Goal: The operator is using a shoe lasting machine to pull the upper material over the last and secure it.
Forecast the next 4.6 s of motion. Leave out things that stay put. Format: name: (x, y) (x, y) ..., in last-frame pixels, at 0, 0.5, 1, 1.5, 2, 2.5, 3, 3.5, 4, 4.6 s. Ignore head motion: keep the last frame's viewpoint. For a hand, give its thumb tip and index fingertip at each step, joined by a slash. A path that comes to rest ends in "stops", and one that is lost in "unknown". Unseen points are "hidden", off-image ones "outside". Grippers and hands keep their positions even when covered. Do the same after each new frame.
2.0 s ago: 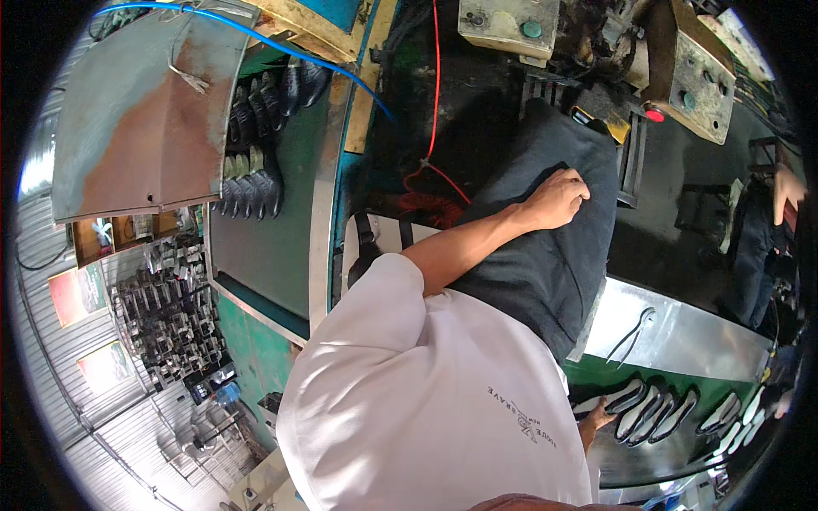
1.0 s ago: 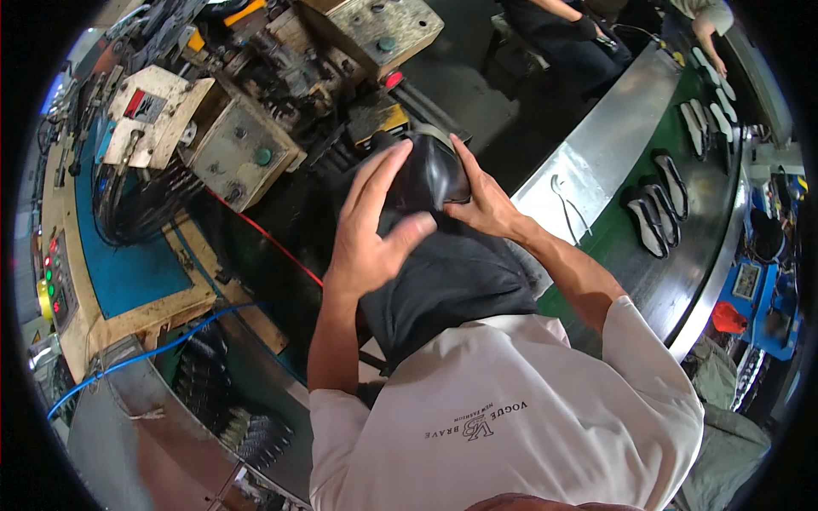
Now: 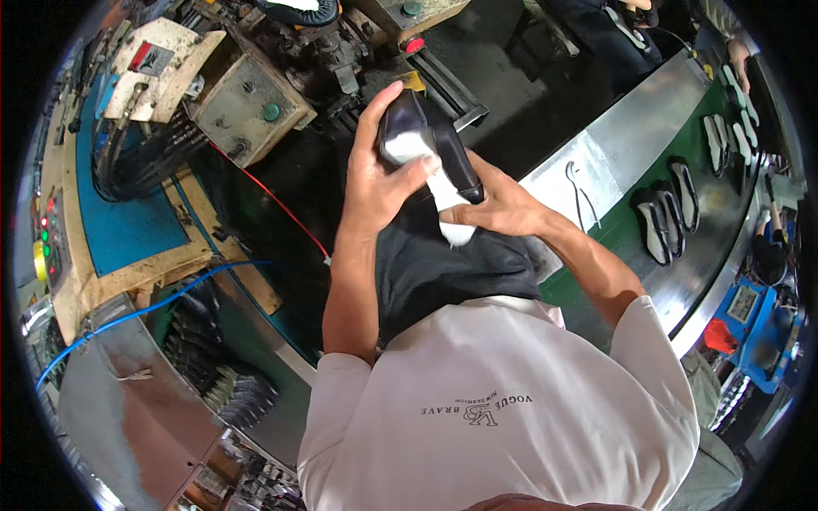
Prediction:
black shoe on green last with white insole: (431, 164) (448, 203) (438, 202) (455, 210) (463, 213) (460, 211) (457, 209) (427, 135) outside outside
black shoe on green last with white insole: (297, 8) (297, 8) (297, 8) (297, 8) (297, 8) (297, 8) (297, 8) (297, 8) outside (270, 191)
left hand: (439, 164)/(400, 90) (444, 168)/(412, 124) (377, 136)/(419, 122) (412, 141)/(431, 135) (433, 148)/(435, 120) (433, 131)/(450, 127) (425, 135)/(435, 131) (353, 100)/(366, 95) outside (239, 212)/(288, 178)
right hand: (448, 218)/(443, 145) (449, 161)/(437, 125) (429, 127)/(398, 130) (420, 151)/(414, 137) (435, 134)/(423, 131) (438, 133)/(426, 130) (431, 152)/(426, 130) (464, 205)/(439, 168) (367, 17)/outside (302, 23)/outside

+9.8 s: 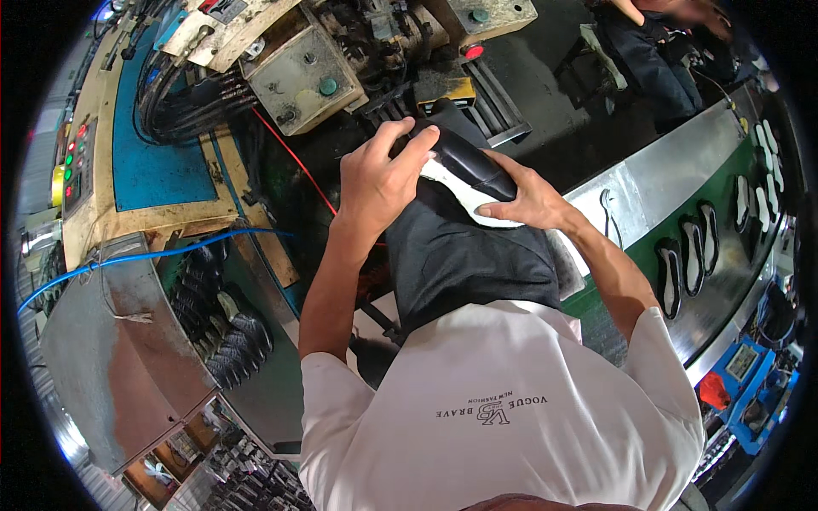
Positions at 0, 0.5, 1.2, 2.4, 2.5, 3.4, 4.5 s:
black shoe on green last with white insole: (465, 176) (452, 189) (468, 189) (493, 221) (502, 216) (483, 221) (464, 179)
left hand: (426, 156)/(435, 133) (467, 215)/(433, 137) (483, 203)/(483, 168) (474, 136)/(492, 138) (478, 139)/(499, 135) (458, 145)/(471, 132) (425, 122)/(437, 119)
right hand: (483, 214)/(484, 155) (471, 208)/(477, 141) (472, 205)/(492, 147) (483, 145)/(473, 133) (494, 142)/(481, 137) (468, 138)/(456, 138) (489, 227)/(466, 180)

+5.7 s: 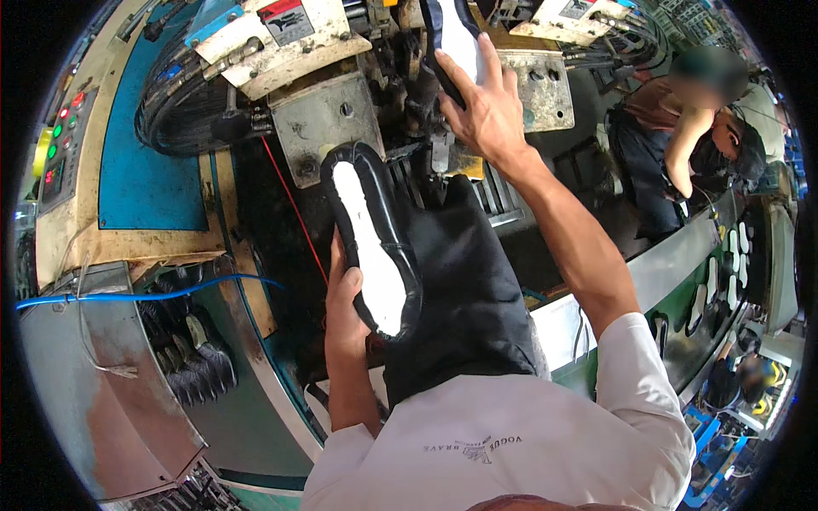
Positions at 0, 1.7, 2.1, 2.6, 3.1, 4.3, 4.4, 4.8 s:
black shoe on green last with white insole: (371, 243) (248, 408) (239, 434) (228, 422) (231, 426) hidden hidden (266, 442)
black shoe on green last with white insole: (660, 335) (660, 335) (660, 335) (660, 335) (660, 335) (630, 378) (629, 372) (568, 366)
left hand: (356, 268)/(350, 219) (281, 408)/(252, 410) (265, 438)/(245, 417) (254, 433)/(237, 411) (273, 432)/(256, 420) (589, 302)/(607, 285) (569, 297)/(589, 280) (516, 342)/(524, 284)
right hand: (450, 101)/(441, 58) (477, 180)/(461, 164) (492, 202)/(482, 186) (505, 224)/(500, 206) (618, 369)/(623, 363) (561, 351)/(579, 318) (547, 337)/(574, 292) (489, 312)/(520, 264)

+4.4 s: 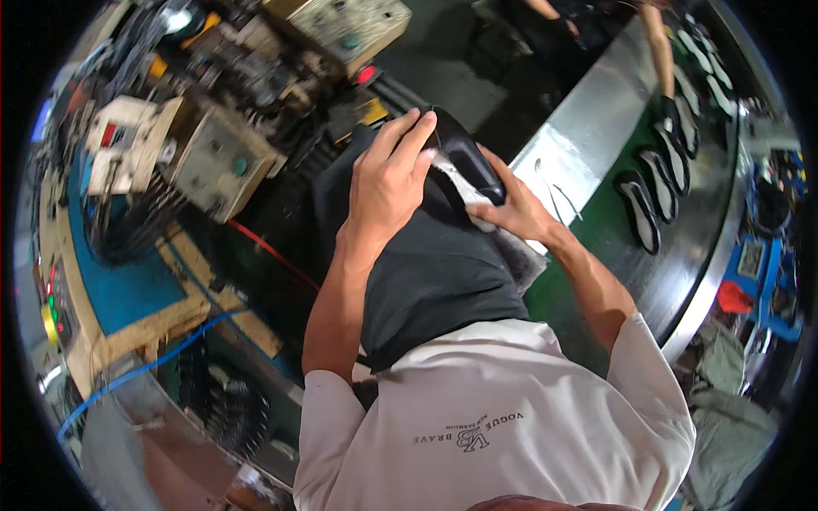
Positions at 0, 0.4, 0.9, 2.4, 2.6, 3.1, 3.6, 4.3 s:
black shoe on green last with white insole: (463, 170) (390, 209) (400, 212) (424, 237) (425, 237) (425, 239) (424, 239) (397, 202)
left hand: (428, 152)/(431, 120) (396, 233)/(348, 172) (407, 225)/(387, 187) (360, 186)/(379, 163) (377, 182)/(376, 155) (378, 162)/(396, 154) (373, 166)/(390, 161) (330, 168)/(345, 162)
right hand: (472, 212)/(478, 150) (405, 224)/(388, 159) (406, 225)/(403, 161) (374, 177)/(367, 172) (375, 172)/(368, 168) (382, 161)/(379, 160) (385, 180)/(374, 166) (425, 256)/(390, 230)

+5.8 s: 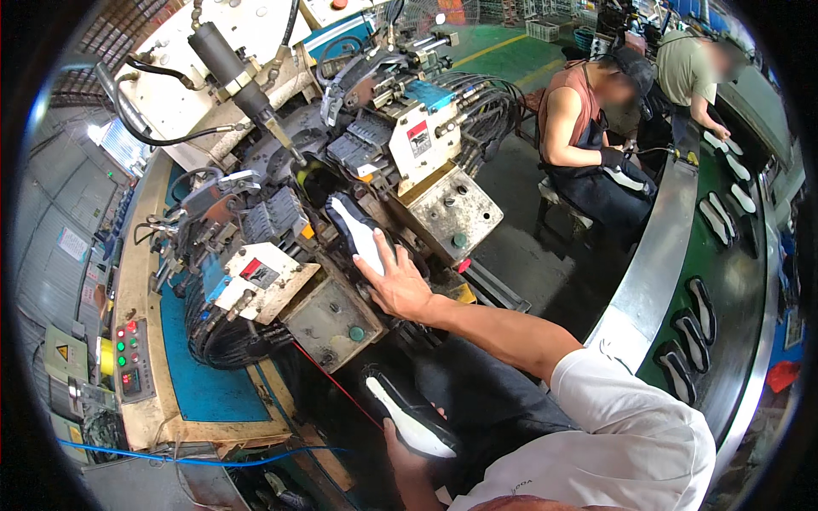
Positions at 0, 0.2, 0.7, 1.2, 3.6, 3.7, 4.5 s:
black shoe on green last with white insole: (409, 415) (420, 402) (418, 373) (392, 428) hidden hidden outside
black shoe on green last with white insole: (362, 235) (340, 211) hidden hidden hidden hidden hidden
black shoe on green last with white insole: (676, 373) (676, 373) hidden hidden (662, 396) (661, 398) (508, 392)
left hand: (382, 420)/(419, 404) (398, 405)/(433, 392) (405, 379)/(434, 371) (382, 432)/(383, 427) (399, 415)/(397, 405) (424, 399)/(423, 389) (522, 427)/(496, 376)
right hand: (375, 290)/(358, 259) (356, 264)/(338, 232) (327, 219)/(313, 192) unknown

